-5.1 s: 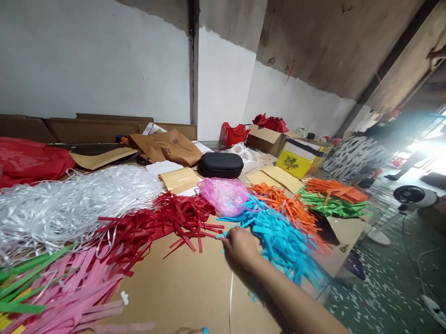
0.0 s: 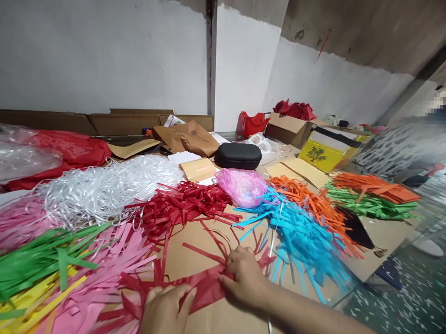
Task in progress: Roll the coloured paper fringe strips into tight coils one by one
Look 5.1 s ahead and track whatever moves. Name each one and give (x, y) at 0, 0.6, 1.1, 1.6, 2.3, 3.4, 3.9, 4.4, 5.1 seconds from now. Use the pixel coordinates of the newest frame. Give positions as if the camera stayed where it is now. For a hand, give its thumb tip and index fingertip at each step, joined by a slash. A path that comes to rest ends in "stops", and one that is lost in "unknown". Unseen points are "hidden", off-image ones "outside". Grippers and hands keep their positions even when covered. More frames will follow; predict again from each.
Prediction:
red paper fringe strip: (203, 286) (206, 286) (209, 283) (209, 281) (204, 277) (211, 276) (211, 271) (206, 277) (209, 274)
right hand: (219, 279)/(229, 285) (218, 273)/(227, 277) (228, 287)/(228, 289) (228, 287)/(224, 283) (222, 272)/(224, 274) (226, 273)/(223, 269) (225, 267)/(220, 261) (221, 268)/(222, 267) (223, 267)/(224, 266)

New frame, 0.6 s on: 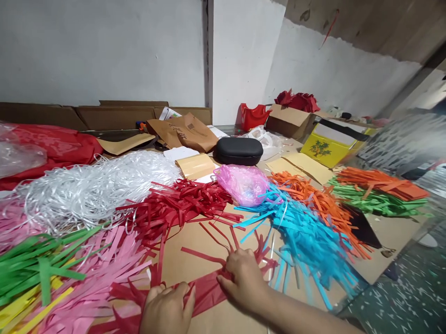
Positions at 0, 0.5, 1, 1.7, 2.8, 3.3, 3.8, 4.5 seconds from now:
red paper fringe strip: (206, 290) (209, 289) (208, 287) (203, 283) (210, 281) (210, 276) (205, 283) (208, 279)
left hand: (186, 287)/(186, 295) (200, 310)/(199, 291) (188, 299)/(200, 293) (184, 299)/(190, 299) (194, 295)/(197, 287) (191, 286)/(196, 285) (185, 290)/(190, 296) (183, 284)/(192, 287)
right hand: (217, 276)/(228, 281) (229, 294)/(229, 296) (228, 294)/(225, 289) (222, 277)/(225, 277) (227, 279)/(223, 274) (225, 272)/(220, 265) (221, 271)/(222, 271) (223, 271)/(224, 269)

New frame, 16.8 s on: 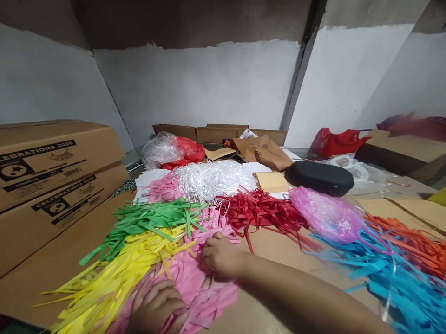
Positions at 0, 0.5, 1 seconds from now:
pink paper fringe strip: (187, 276) (199, 265) (180, 257)
right hand: (202, 270)/(208, 266) (199, 253)/(199, 252) (190, 310)/(197, 275)

